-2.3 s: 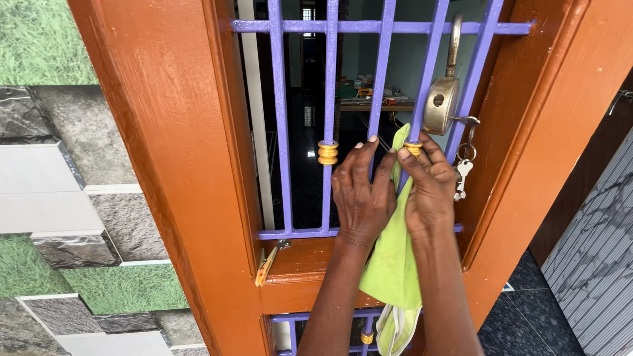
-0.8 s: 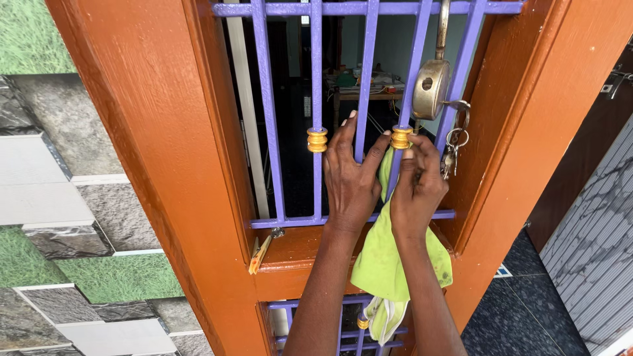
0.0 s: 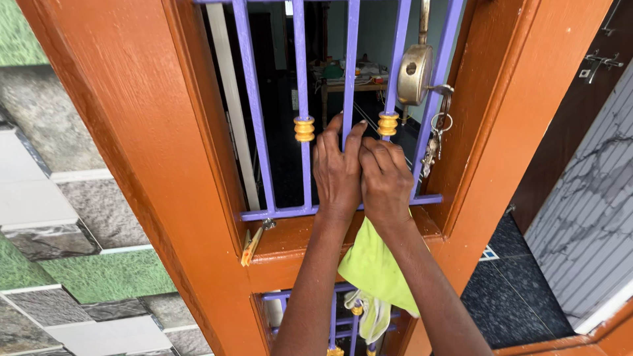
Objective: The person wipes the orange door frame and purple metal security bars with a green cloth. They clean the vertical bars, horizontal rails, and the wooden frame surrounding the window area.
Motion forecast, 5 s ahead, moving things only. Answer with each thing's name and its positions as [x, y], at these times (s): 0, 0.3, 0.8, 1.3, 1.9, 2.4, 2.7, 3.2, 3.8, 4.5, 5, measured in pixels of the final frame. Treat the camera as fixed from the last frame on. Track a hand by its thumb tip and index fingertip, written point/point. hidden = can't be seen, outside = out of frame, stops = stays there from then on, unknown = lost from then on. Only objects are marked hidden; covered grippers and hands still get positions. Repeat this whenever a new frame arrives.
lime green cloth: [376, 269] [371, 277] [366, 289] [467, 192] [549, 113] [480, 125] [475, 118] [447, 146] [423, 185] [412, 158] [414, 186]
brass padlock with keys: [414, 74] [414, 74] [414, 74] [414, 74] [414, 74] [460, 43] [455, 47] [448, 38] [442, 59] [444, 43] [443, 48]
left hand: [357, 146]/[360, 121] [352, 154]/[360, 123] [356, 177]/[358, 138] [413, 250]/[420, 220] [460, 105]/[491, 76] [443, 99]/[450, 92] [437, 90]/[448, 79] [420, 81]/[423, 82] [405, 92]/[433, 84] [419, 86]/[436, 84] [426, 86]/[443, 80]
right hand: [366, 159]/[361, 147] [370, 175]/[369, 173] [381, 196]/[380, 187] [581, 69]/[597, 64] outside [511, 9]/outside [497, 8]/outside [463, 63]/[463, 43] [439, 120]/[447, 103] [451, 20]/outside [444, 89]/[445, 83]

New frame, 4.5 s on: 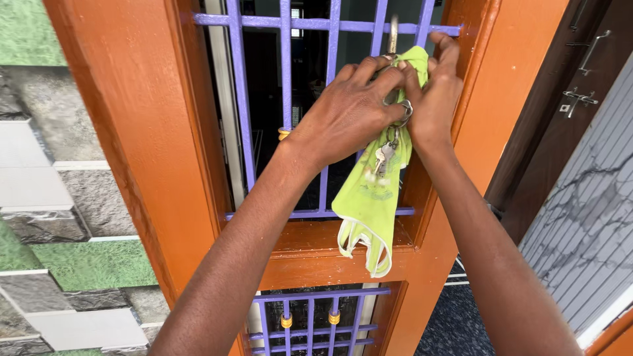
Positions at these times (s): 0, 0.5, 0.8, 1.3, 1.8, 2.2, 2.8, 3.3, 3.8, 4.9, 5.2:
lime green cloth: [374, 183] [379, 209] [374, 240] [440, 246] [402, 215] [330, 133] [327, 108] [335, 105] [349, 146] [343, 159] [343, 171]
left hand: [375, 119]/[390, 118] [382, 120]/[396, 115] [385, 113]/[397, 109] [393, 176]/[398, 160] [367, 236]/[373, 226] [306, 130]/[309, 109] [349, 152]/[340, 113] [337, 150]/[342, 120] [347, 129]/[328, 78] [372, 71]/[354, 59] [372, 74]/[354, 64]
right hand: [406, 62]/[432, 33] [406, 121]/[407, 115] [392, 178]/[405, 175] [482, 170]/[444, 153] [440, 99]/[425, 83] [364, 38]/outside [350, 70]/[370, 23] [352, 86]/[355, 32] [358, 72]/outside [379, 103]/[361, 11] [375, 101]/[359, 27]

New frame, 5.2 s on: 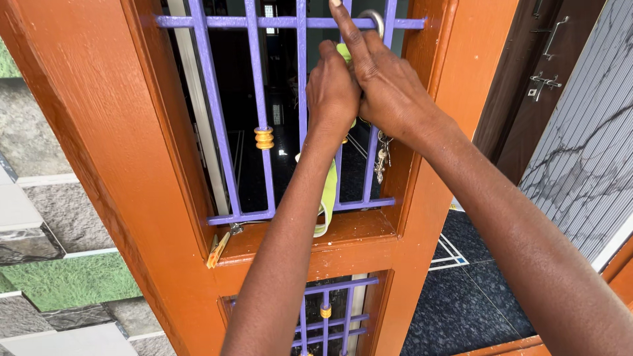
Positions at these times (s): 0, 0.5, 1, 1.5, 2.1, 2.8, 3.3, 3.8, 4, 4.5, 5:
lime green cloth: [330, 163] [326, 175] [333, 186] [296, 188] [287, 152] [292, 132] [280, 143] [264, 162] [264, 168] [229, 133] [226, 100]
brass padlock with keys: [370, 71] [360, 76] [355, 72] [346, 81] [302, 75] stops
left hand: [353, 62]/[334, 53] [341, 87]/[324, 88] [331, 123]/[318, 112] [308, 152]/[302, 147] [284, 46]/[270, 27] [307, 89]/[264, 66] [304, 110]/[270, 108] [300, 150]/[273, 155] [299, 161]/[271, 165] [207, 136]/[187, 111] [235, 94]/[196, 68]
right hand: [358, 90]/[339, 11] [355, 124]/[318, 50] [346, 122]/[327, 62] [340, 101]/[344, 92] [294, 21]/[293, 52] [270, 47]/[294, 64] [263, 71]/[289, 76] [262, 125]/[289, 132] [262, 141]/[290, 154] [235, 81]/[259, 106] [204, 25]/[222, 45]

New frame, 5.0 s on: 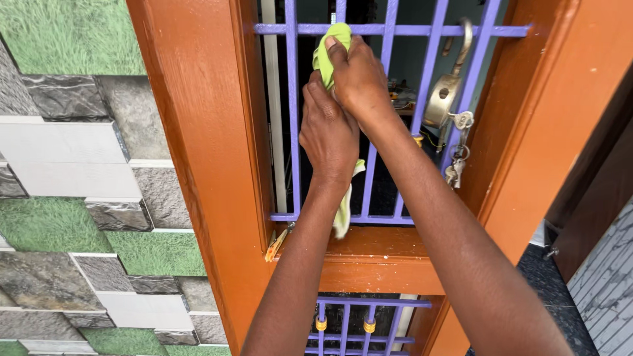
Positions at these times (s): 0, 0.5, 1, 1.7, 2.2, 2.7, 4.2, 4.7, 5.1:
lime green cloth: [336, 99] [327, 101] [327, 119] [331, 167] [332, 178] [329, 174] [291, 95] [290, 105] [288, 106]
left hand: [346, 95]/[320, 72] [352, 111]/[314, 87] [347, 122]/[312, 100] [330, 117]/[314, 128] [325, 126]/[310, 128] [324, 127]/[310, 126] [315, 116]/[284, 93] [312, 143]/[284, 123] [311, 151]/[283, 134]
right hand: [332, 36]/[340, 52] [326, 67]/[336, 82] [322, 91]/[334, 108] [321, 107]/[334, 128] [320, 109]/[337, 123] [320, 107]/[338, 117] [292, 59]/[310, 67] [288, 90]/[311, 101] [285, 104]/[306, 111]

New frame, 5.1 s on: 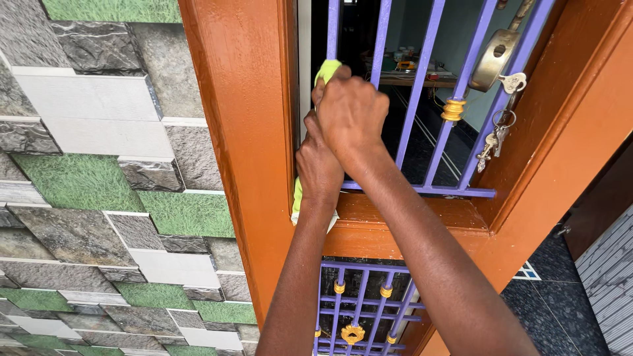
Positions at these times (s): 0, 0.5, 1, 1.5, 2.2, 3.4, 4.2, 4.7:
lime green cloth: [322, 84] [320, 99] [311, 133] [317, 171] [405, 228] [421, 211] [423, 188] [392, 233]
left hand: [342, 130]/[315, 113] [339, 142]/[314, 135] [330, 160]/[310, 160] [321, 194]/[309, 176] [401, 199]/[405, 202] [419, 217]/[401, 176] [360, 174]/[340, 132] [335, 172]/[324, 162]
right hand: [320, 81]/[341, 90] [315, 101]/[340, 114] [306, 132]/[332, 154] [315, 160]/[329, 175] [430, 147]/[416, 142] [469, 143]/[459, 159] [568, 109]/[544, 125] [458, 220]/[451, 171]

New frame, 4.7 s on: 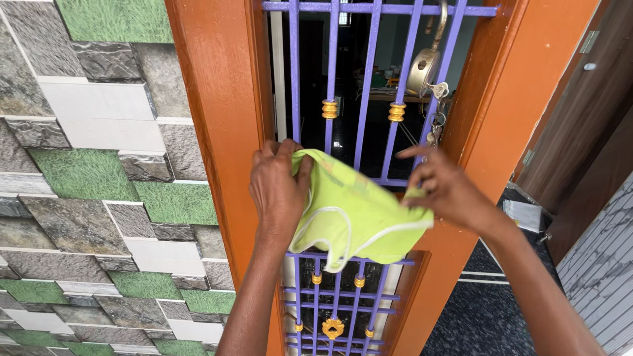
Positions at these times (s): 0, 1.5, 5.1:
lime green cloth: [351, 210] [238, 138] outside
left hand: [307, 161]/[298, 154] [273, 175]/[254, 150] [276, 38]/outside
right hand: [404, 200]/[400, 162] [232, 103]/[217, 91] outside

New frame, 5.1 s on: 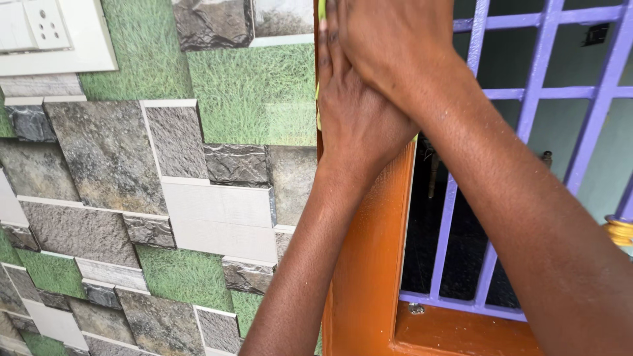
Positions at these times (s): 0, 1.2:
lime green cloth: [331, 30] [361, 145]
left hand: [441, 80]/[382, 4] [396, 241]/[347, 186]
right hand: [347, 4]/[358, 5] [315, 181]/[307, 132]

